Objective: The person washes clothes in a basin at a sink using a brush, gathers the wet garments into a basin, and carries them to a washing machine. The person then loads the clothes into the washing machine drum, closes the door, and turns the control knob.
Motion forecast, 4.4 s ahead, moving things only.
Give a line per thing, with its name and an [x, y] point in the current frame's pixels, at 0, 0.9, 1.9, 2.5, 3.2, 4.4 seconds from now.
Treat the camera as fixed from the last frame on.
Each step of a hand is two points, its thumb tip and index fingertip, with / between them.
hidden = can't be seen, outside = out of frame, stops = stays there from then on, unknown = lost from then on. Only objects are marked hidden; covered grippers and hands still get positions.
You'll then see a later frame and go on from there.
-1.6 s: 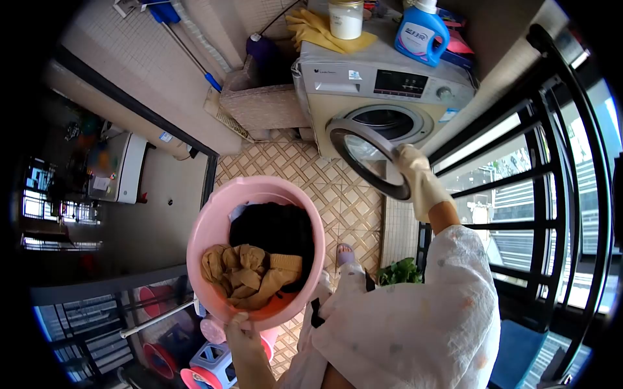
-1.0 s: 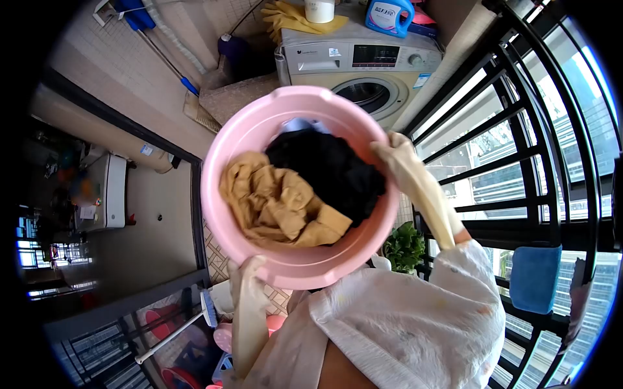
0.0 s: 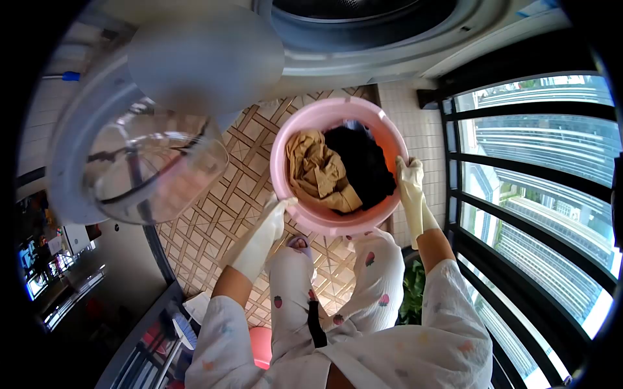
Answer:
pink plastic basin: [340, 166] [330, 152] stops
tan garment: [317, 172] [302, 144] hidden hidden hidden hidden
black garment: [362, 163] [362, 163] [362, 163] [350, 150] [393, 124] hidden
left hand: [296, 201]/[289, 190] [288, 178]/[286, 173] [289, 177]/[285, 174] [289, 181]/[282, 169] [353, 152]/[349, 121] [273, 170]/[263, 166]
right hand: [399, 157]/[402, 165] [308, 163]/[305, 146] [334, 159]/[340, 125] [374, 136]/[370, 121] [400, 139]/[401, 122] [324, 31]/[326, 32]

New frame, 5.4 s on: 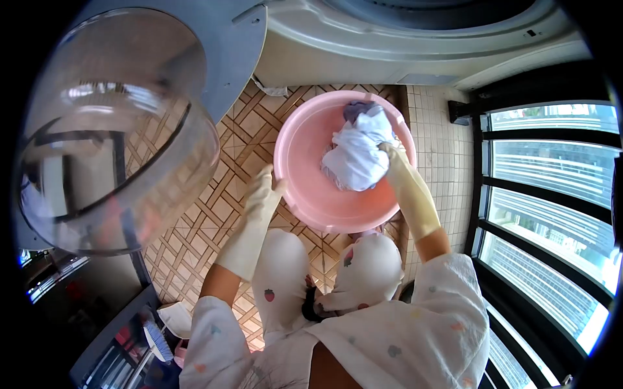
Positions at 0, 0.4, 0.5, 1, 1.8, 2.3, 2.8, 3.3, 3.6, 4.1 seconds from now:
round washing machine door: [127, 119] [127, 119] [127, 119] [127, 119] [127, 119] [112, 123] [281, 186] [443, 14] outside outside
blue and white clothes bunch: [360, 148] [399, 147] [423, 126] outside outside hidden hidden hidden hidden hidden
small pale lilac garment: hidden [332, 172] [332, 172] [332, 172] [353, 148] hidden hidden hidden hidden hidden
left hand: [283, 180]/[269, 165] [305, 164]/[303, 153] [298, 163]/[296, 156] [278, 171]/[274, 166] [153, 230]/[145, 223] [50, 241]/[39, 219] unknown
right hand: [373, 134]/[371, 124] [404, 122]/[403, 107] [424, 99]/[421, 84] outside [365, 151]/[357, 145] outside [518, 283]/[519, 264] [536, 175]/[533, 166] unknown

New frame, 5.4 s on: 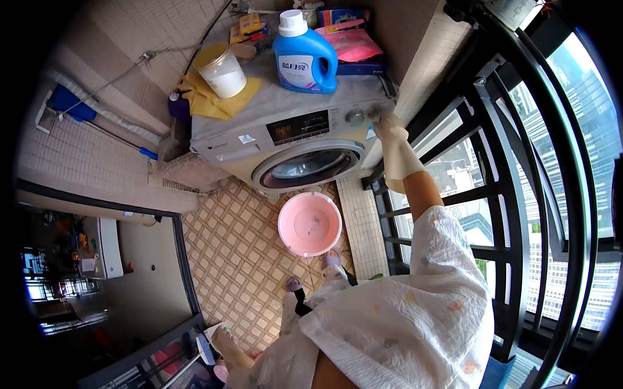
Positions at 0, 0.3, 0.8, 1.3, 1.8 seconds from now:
left hand: [213, 323]/[215, 321] [226, 332]/[228, 330] [261, 327]/[263, 325] [278, 272]/[278, 271] [277, 269]/[278, 269]
right hand: [380, 123]/[382, 117] [376, 125]/[380, 120] [374, 122]/[371, 117] [372, 119]/[377, 117] [369, 114]/[379, 118]

